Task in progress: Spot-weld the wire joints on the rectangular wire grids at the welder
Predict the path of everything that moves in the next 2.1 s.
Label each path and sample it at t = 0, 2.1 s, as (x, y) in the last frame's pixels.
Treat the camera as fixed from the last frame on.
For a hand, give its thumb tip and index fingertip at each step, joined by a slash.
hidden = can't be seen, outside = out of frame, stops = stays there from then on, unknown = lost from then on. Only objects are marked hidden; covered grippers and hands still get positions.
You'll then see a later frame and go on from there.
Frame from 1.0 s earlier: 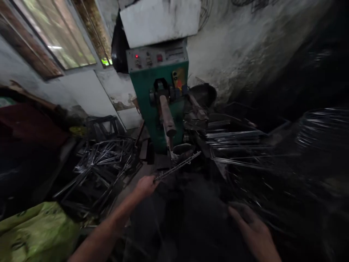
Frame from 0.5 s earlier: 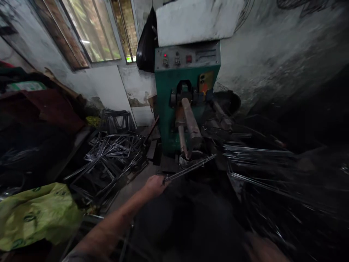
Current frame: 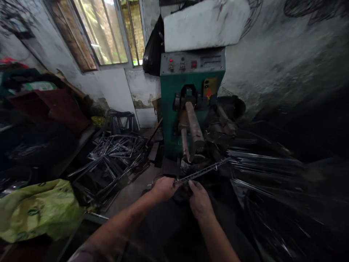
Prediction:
rectangular wire grid: (195, 175) (197, 161)
left hand: (180, 183)/(175, 188) (187, 167)/(183, 172)

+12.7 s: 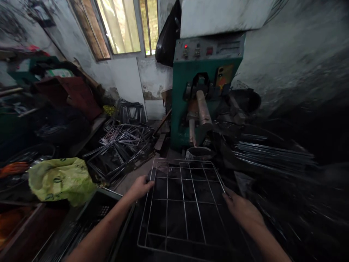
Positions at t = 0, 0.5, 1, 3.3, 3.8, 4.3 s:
rectangular wire grid: hidden (187, 202) (189, 202) (196, 207) (192, 210) (192, 207)

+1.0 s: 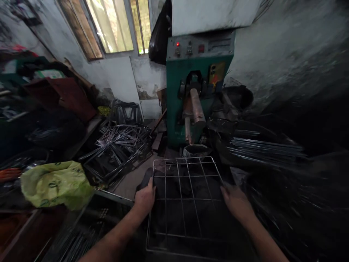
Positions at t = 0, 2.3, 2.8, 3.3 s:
rectangular wire grid: (187, 199) (193, 204) (189, 207) (189, 204)
left hand: (154, 187)/(151, 179) (157, 180)/(159, 185) (158, 181)/(158, 186) (160, 181)/(159, 185)

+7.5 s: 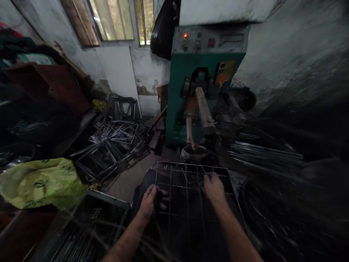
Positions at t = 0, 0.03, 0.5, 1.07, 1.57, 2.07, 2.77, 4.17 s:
rectangular wire grid: (192, 210) (192, 210) (192, 210) (192, 210) (189, 203) (188, 195) (190, 189) (210, 195)
small U-shaped wire piece: (192, 174) (192, 174) (192, 174) (191, 173) (187, 168) (186, 163) hidden hidden
right hand: (206, 176)/(204, 175) (206, 175)/(204, 176) (205, 175)/(206, 174) (202, 176)/(202, 174) (200, 171)/(199, 170) (196, 165)/(197, 164) unknown

